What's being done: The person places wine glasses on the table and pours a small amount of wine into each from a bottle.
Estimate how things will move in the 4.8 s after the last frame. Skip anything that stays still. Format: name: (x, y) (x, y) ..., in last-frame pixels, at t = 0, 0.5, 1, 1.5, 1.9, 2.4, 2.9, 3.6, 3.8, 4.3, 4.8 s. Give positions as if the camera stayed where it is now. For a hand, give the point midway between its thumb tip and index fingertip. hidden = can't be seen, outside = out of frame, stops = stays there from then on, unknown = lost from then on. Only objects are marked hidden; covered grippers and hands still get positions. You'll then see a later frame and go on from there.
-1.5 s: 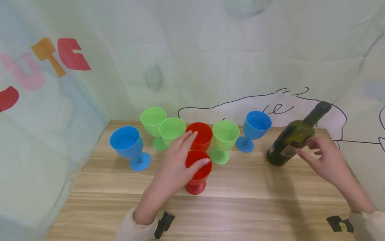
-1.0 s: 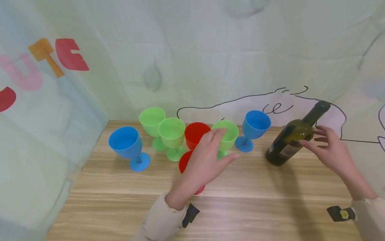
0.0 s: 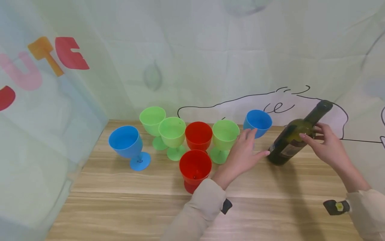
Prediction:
blue plastic goblet: (256, 127) (256, 127) (256, 127) (256, 132) (258, 139) (259, 151) (254, 162) (241, 165) (241, 165) (240, 166) (243, 168)
dark green wine bottle: (295, 137) (295, 137) (295, 137) (295, 137) (297, 137) (297, 141) (296, 144) (293, 153) (291, 157) (287, 159) (299, 161)
left hand: (254, 140) (255, 131) (252, 129) (250, 136) (251, 140) (253, 150) (248, 158) (234, 156) (233, 157) (232, 158) (236, 158)

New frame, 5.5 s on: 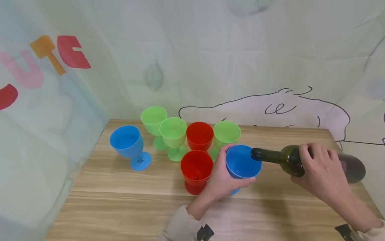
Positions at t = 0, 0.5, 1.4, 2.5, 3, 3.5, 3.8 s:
dark green wine bottle: (308, 162) (314, 161) (319, 159) stops
right hand: (290, 162) (294, 158) (296, 159) stops

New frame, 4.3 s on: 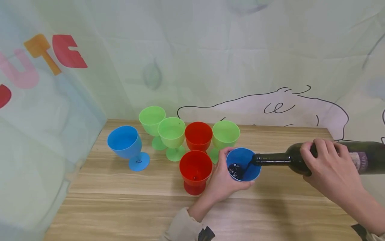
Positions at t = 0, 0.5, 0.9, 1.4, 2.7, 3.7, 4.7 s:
blue plastic goblet: (242, 168) (241, 168) (242, 169) (242, 168) (252, 158) (260, 144) (264, 136)
dark green wine bottle: (322, 159) (318, 163) (314, 166) (303, 169) (309, 166) stops
left hand: (235, 163) (235, 163) (236, 164) (235, 162) (247, 149) (254, 136) (255, 132)
right hand: (298, 159) (296, 161) (295, 164) (288, 170) (301, 160) stops

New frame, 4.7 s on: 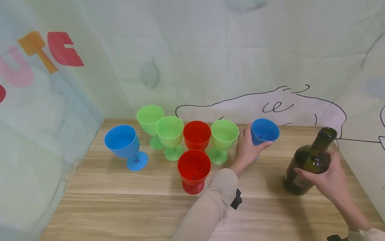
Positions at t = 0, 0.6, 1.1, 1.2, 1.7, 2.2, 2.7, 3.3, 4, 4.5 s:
green plastic goblet: (223, 138) (223, 138) (223, 138) (223, 138) (223, 138) (224, 137) (227, 138) (241, 143) (246, 152) (245, 156)
dark green wine bottle: (308, 165) (308, 165) (307, 166) (307, 166) (308, 166) (307, 166) (307, 165) (305, 166) (300, 165) (296, 166)
left hand: (253, 132) (252, 135) (248, 135) (245, 133) (234, 126) (228, 126) (228, 127) (239, 136) (244, 144) (242, 148)
right hand: (301, 159) (301, 160) (301, 160) (300, 160) (301, 160) (300, 160) (299, 159) (298, 159) (290, 160) (285, 166)

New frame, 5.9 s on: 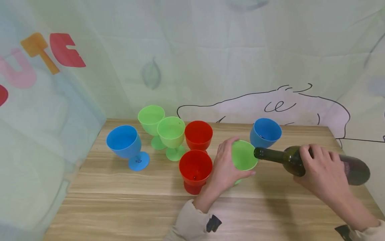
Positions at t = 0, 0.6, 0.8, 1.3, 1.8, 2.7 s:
dark green wine bottle: (311, 164) (317, 163) (319, 162) (320, 161) stops

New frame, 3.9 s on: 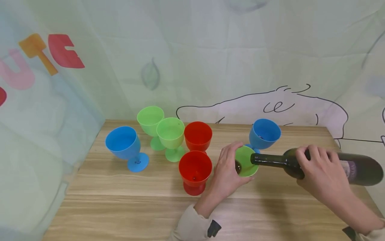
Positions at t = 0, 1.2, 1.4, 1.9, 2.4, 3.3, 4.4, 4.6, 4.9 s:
green plastic goblet: (244, 163) (244, 163) (242, 163) (242, 163) (242, 161) (241, 141) (240, 134) stops
dark green wine bottle: (316, 165) (302, 173) (296, 168) (305, 165) (306, 165) (310, 166) stops
left hand: (240, 159) (239, 159) (239, 159) (237, 158) (238, 157) (237, 135) (236, 125) stops
right hand: (292, 162) (285, 174) (287, 172) (295, 162) (297, 160) (303, 160) stops

